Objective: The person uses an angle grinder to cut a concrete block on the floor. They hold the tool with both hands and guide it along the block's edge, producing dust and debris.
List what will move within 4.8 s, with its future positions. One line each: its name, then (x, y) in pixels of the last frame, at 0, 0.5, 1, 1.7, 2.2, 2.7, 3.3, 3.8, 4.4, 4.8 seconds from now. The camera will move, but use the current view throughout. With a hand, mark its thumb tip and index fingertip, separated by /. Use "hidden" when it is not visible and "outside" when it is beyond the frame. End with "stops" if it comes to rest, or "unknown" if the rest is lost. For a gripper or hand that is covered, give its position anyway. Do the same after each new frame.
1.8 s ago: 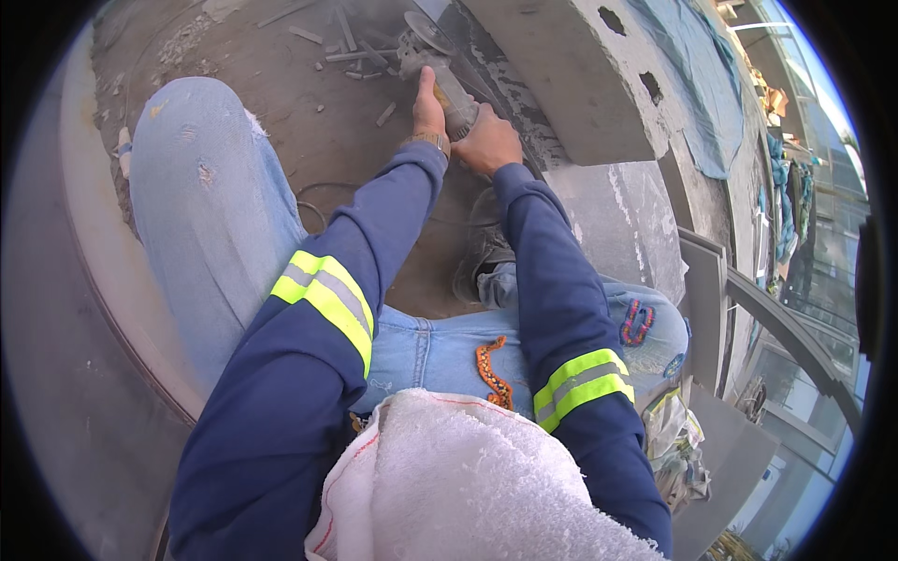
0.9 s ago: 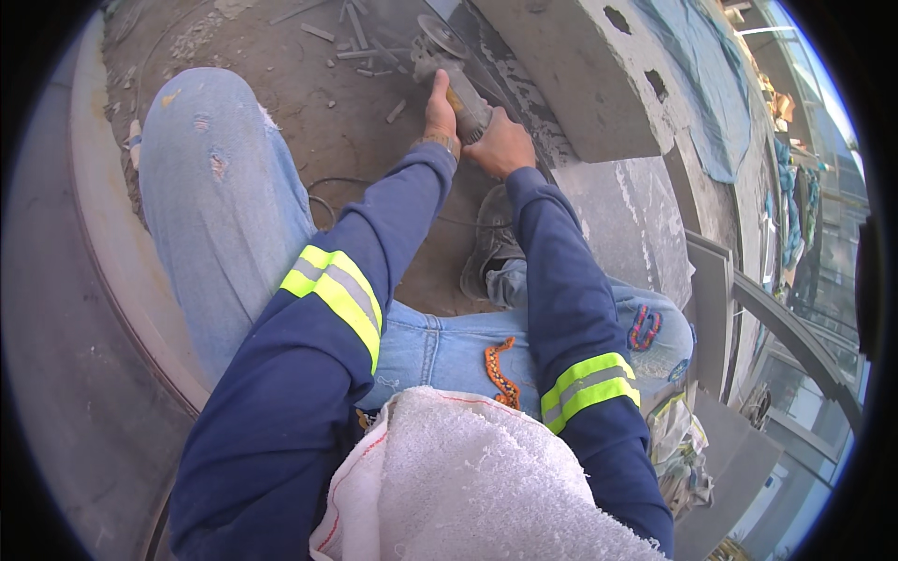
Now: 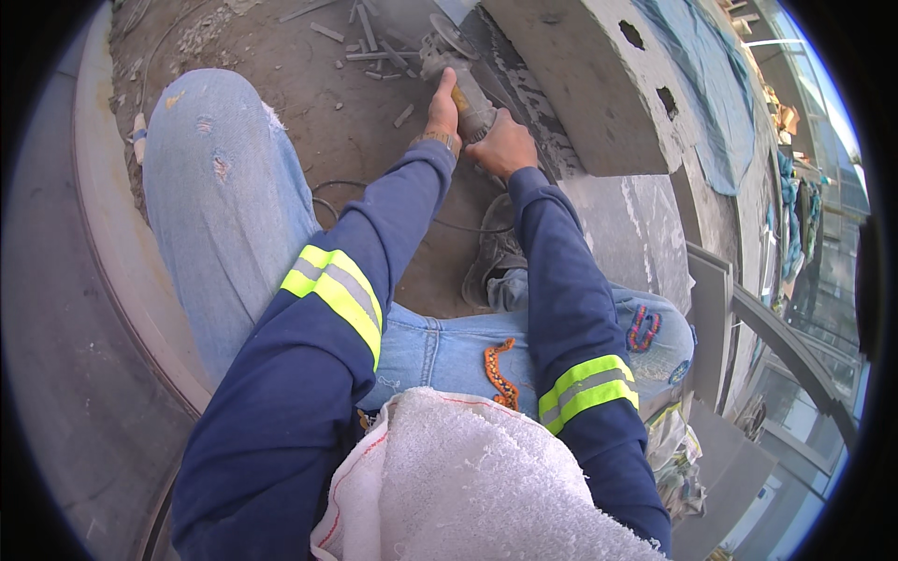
dusty grey corded angle grinder: (457, 80) (463, 82) (460, 85) (463, 87) (466, 89) (469, 91) (471, 94) (471, 92) (464, 85) (462, 80)
right hand: (469, 149)/(499, 124) (471, 147)/(503, 123) (468, 151)/(499, 126) (476, 152)/(503, 127) (479, 156)/(505, 129) (483, 160)/(508, 133) (483, 164)/(509, 139) (483, 162)/(508, 136) (470, 154)/(501, 130) (468, 148)/(501, 124)

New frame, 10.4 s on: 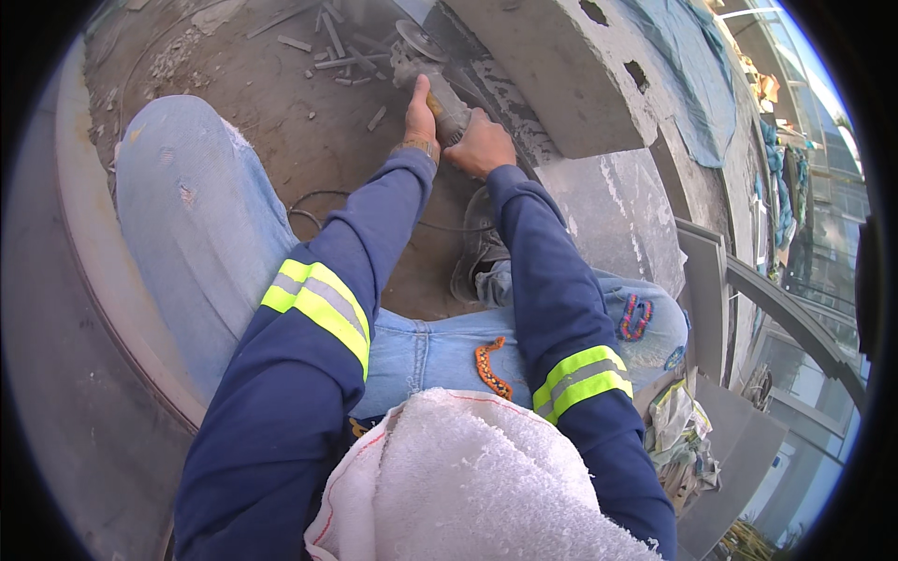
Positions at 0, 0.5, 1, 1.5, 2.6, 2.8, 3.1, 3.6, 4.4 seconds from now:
left hand: (418, 75)/(445, 86) (417, 78)/(444, 87) (422, 82)/(449, 93) (425, 86)/(453, 97) (427, 85)/(454, 97) (433, 85)/(461, 98) unknown

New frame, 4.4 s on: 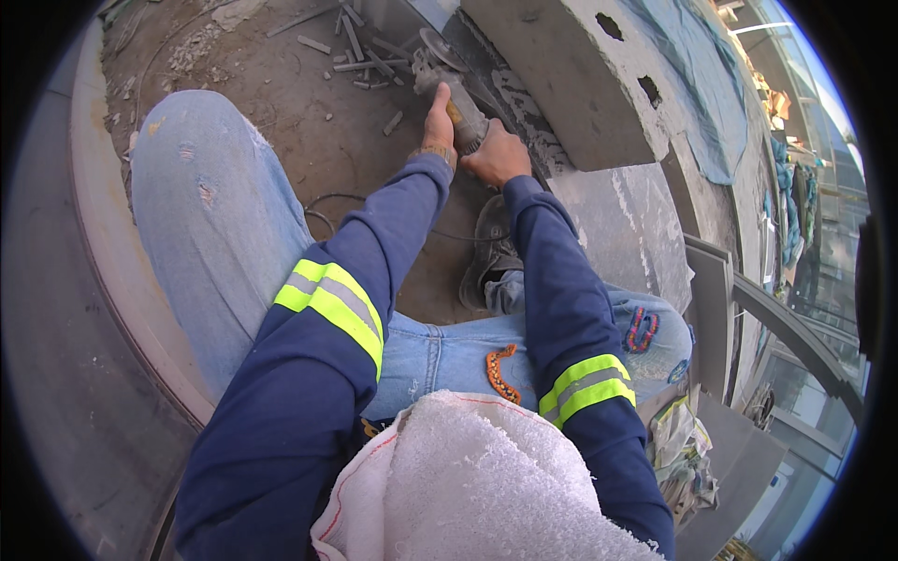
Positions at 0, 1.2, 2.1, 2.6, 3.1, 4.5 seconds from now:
dusty grey corded angle grinder: (452, 91) (365, 16) outside outside outside outside
left hand: (434, 85)/(459, 96) (385, 22)/(394, 30) outside outside outside unknown
right hand: (467, 159)/(492, 134) (400, 100)/(435, 56) (404, 394)/(412, 393) (400, 412)/(404, 411) (516, 406)/(515, 410) (662, 341)/(667, 329)

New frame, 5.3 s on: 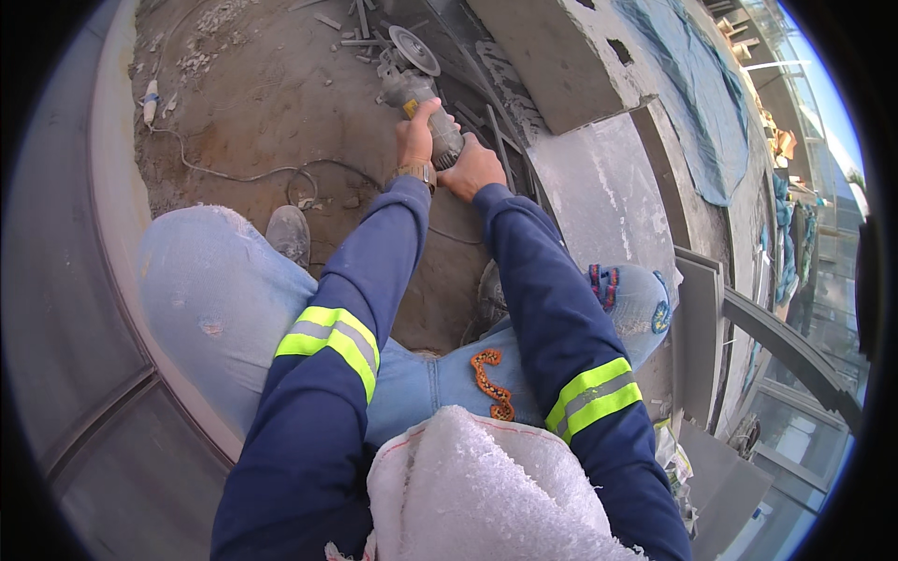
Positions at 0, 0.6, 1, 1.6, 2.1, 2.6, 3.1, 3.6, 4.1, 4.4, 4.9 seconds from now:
dusty grey corded angle grinder: (424, 101) (425, 93) (442, 89) (444, 93) (451, 91) (454, 91) (452, 87) (446, 82) (445, 75) (445, 71) (442, 64)
left hand: (434, 100)/(442, 110) (405, 85)/(441, 98) (427, 81)/(451, 94) (426, 84)/(458, 97) (436, 83)/(464, 96) (438, 82)/(468, 97) (436, 80)/(468, 95) (431, 74)/(462, 90) (433, 68)/(458, 81) (433, 64)/(458, 79) (430, 56)/(456, 72)
right hand: (431, 175)/(466, 147) (450, 156)/(471, 134) (440, 151)/(478, 134) (446, 156)/(483, 135) (449, 153)/(488, 135) (451, 152)/(490, 135) (460, 150)/(488, 133) (455, 143)/(483, 124) (446, 135)/(479, 116) (446, 130)/(479, 110) (443, 122)/(475, 104)

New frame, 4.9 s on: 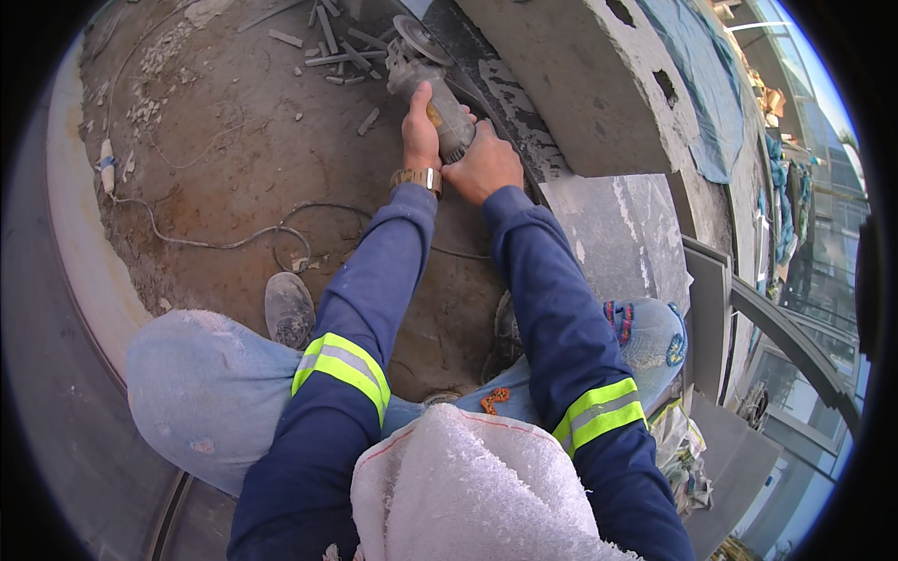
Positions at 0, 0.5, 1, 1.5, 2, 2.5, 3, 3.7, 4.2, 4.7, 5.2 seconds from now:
dusty grey corded angle grinder: (435, 91) (428, 88) (430, 94) (436, 97) (437, 99) (439, 106) (444, 107) (437, 100) (434, 94) stops
right hand: (445, 167)/(479, 137) (441, 157)/(474, 131) (444, 163)/(478, 132) (445, 175)/(481, 136) (449, 177)/(483, 142) (452, 186)/(488, 149) (454, 191)/(491, 154) (451, 182)/(485, 145) (447, 174)/(481, 139) stops

